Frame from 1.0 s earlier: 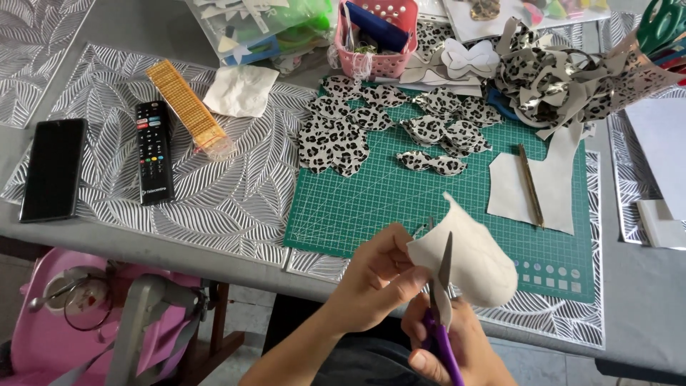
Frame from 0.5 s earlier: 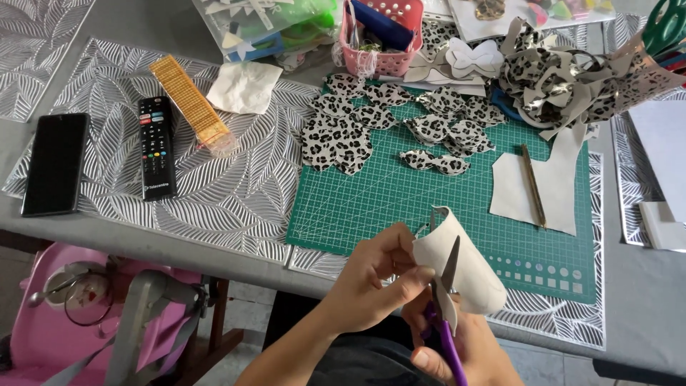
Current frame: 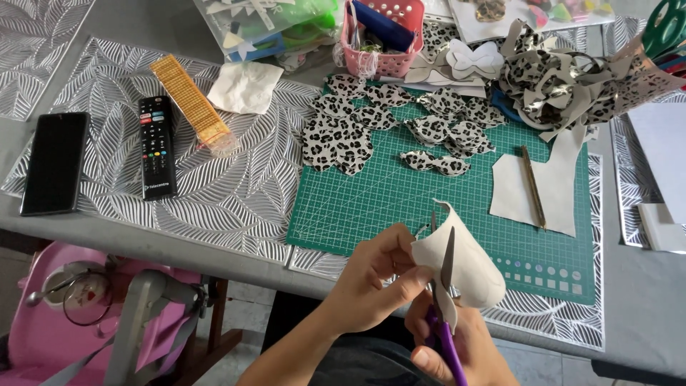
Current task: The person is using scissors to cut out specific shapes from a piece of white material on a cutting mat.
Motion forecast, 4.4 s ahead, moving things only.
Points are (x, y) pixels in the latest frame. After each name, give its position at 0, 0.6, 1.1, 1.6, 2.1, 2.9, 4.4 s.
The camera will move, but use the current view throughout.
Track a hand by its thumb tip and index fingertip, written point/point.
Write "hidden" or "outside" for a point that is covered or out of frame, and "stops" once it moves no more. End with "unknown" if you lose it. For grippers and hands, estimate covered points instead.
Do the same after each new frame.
purple-handled scissors: (443, 309) (441, 306) (441, 306) (441, 307) (436, 308) (413, 305) (420, 299)
white fabric piece with leopard-print reverse: (462, 259) (457, 261) (454, 262) (456, 269) (455, 274) (429, 270) (431, 250)
left hand: (430, 274)/(418, 273) (431, 269)/(433, 269) (430, 268)/(429, 269) (429, 270)/(429, 271) (423, 268)/(433, 266) (400, 247)/(401, 262) (411, 261)/(410, 273)
right hand: (411, 354)/(422, 343) (412, 351)/(420, 342) (416, 349)/(432, 343) (418, 355)/(426, 332) (408, 345)/(421, 323) (414, 354)/(402, 287) (406, 338)/(411, 335)

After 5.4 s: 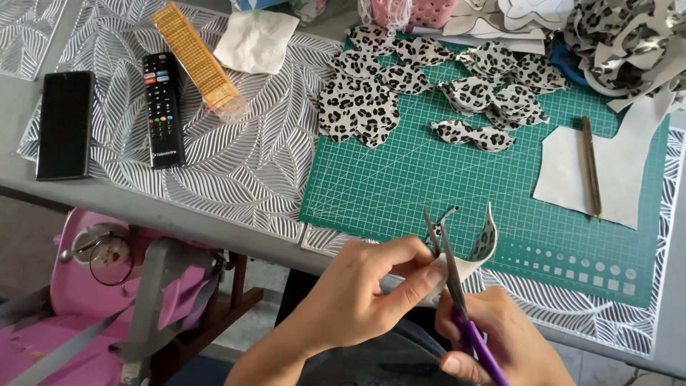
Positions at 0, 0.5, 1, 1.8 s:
purple-handled scissors: (459, 303) (462, 307) (463, 307) (433, 262)
white fabric piece with leopard-print reverse: (467, 261) (469, 264) (465, 255) (414, 230)
left hand: (440, 275)/(437, 282) (441, 278)/(441, 285) (445, 269)/(444, 270) (395, 216)/(400, 224)
right hand: (441, 363)/(462, 349) (443, 360)/(473, 352) (436, 358)/(464, 350) (403, 291)/(429, 298)

